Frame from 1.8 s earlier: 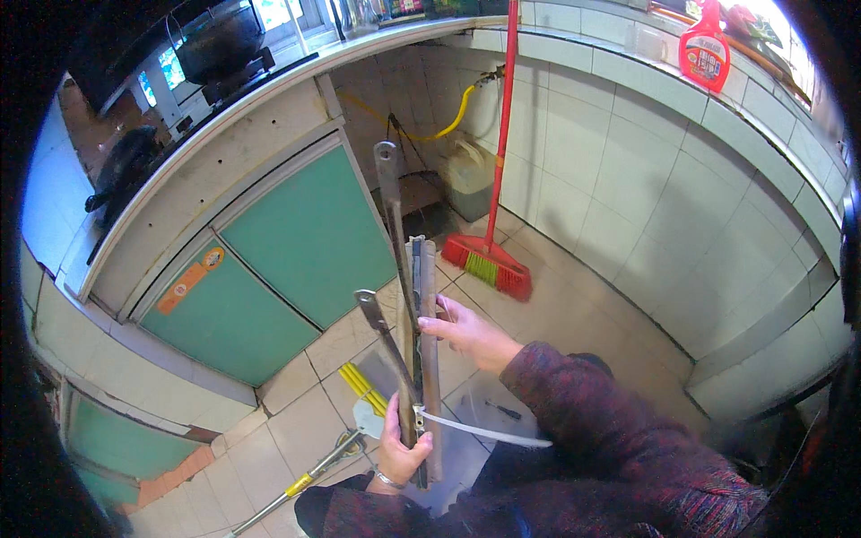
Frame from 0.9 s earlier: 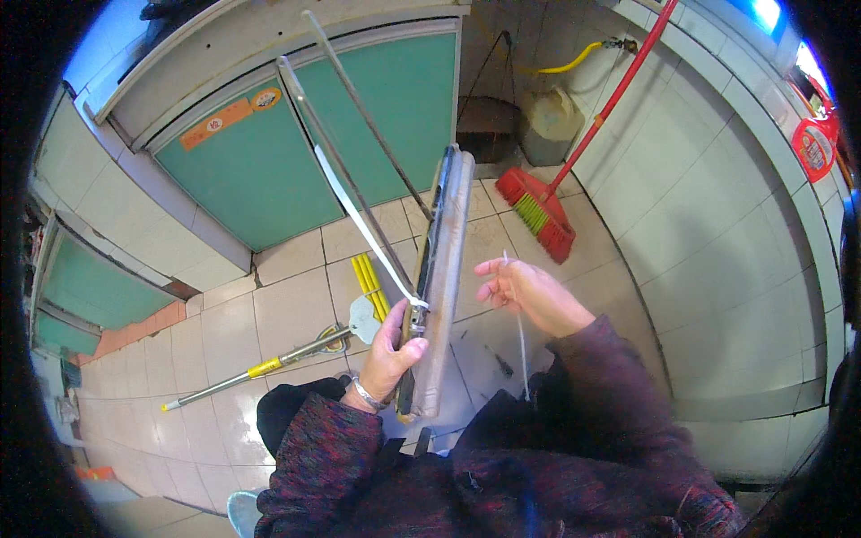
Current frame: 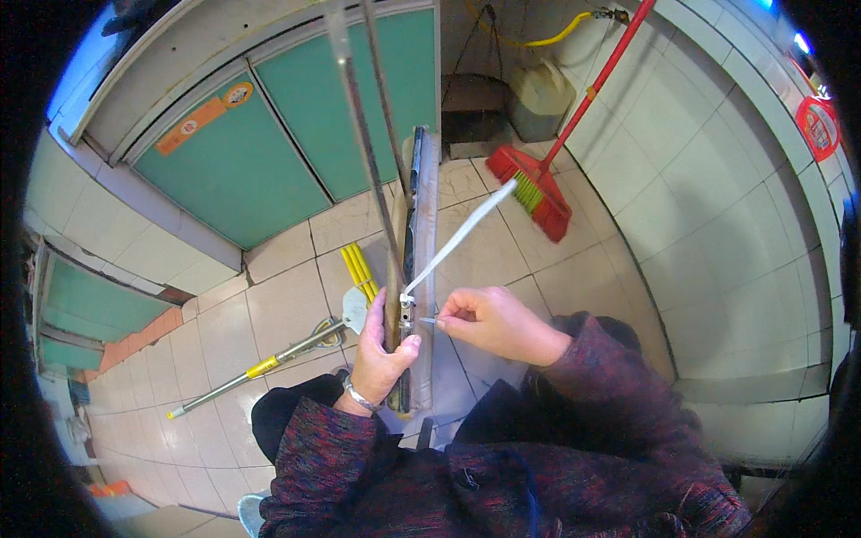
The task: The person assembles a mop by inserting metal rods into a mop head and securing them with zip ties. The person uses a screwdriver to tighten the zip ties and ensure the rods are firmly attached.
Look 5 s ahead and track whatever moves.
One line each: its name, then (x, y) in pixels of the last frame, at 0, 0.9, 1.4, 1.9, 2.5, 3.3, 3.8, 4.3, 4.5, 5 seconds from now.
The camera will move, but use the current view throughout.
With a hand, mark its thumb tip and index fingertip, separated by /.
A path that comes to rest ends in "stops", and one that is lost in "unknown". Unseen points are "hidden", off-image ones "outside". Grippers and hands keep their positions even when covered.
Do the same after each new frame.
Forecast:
sponge mop head with metal rods: (413, 269) (421, 270) (416, 270) (412, 281) (409, 278) (416, 296) (440, 359) stops
white zip tie: (433, 320) (437, 330) (435, 332) (429, 324) (436, 326) (430, 320) (453, 365) (434, 381) (434, 378) hidden
left hand: (419, 340)/(387, 289) (434, 347)/(389, 289) (434, 346)/(386, 291) (430, 340)/(392, 293) (441, 351)/(390, 299) (421, 341)/(396, 298) (426, 368)/(440, 373) (421, 388)/(418, 384) (422, 386)/(422, 383) (428, 387)/(425, 383)
right hand: (446, 325)/(451, 323) (438, 326)/(446, 328) (439, 325)/(442, 328) (436, 325)/(440, 328) (441, 326)/(444, 328) (437, 323)/(442, 325) (457, 370)/(461, 367) (441, 382)/(448, 388) stops

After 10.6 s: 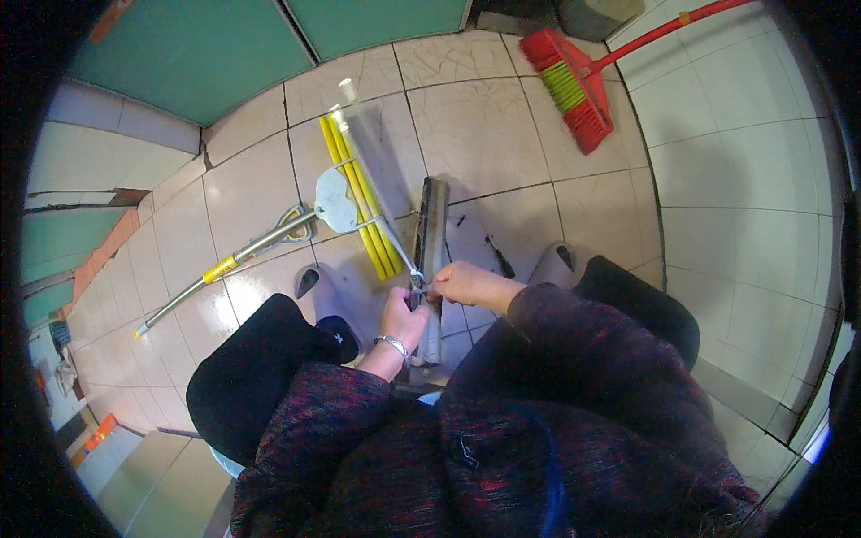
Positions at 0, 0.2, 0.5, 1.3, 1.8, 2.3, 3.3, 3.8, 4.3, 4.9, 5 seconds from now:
white zip tie: (428, 292) (432, 293) (434, 291) (500, 316) (500, 312) hidden hidden hidden hidden hidden hidden

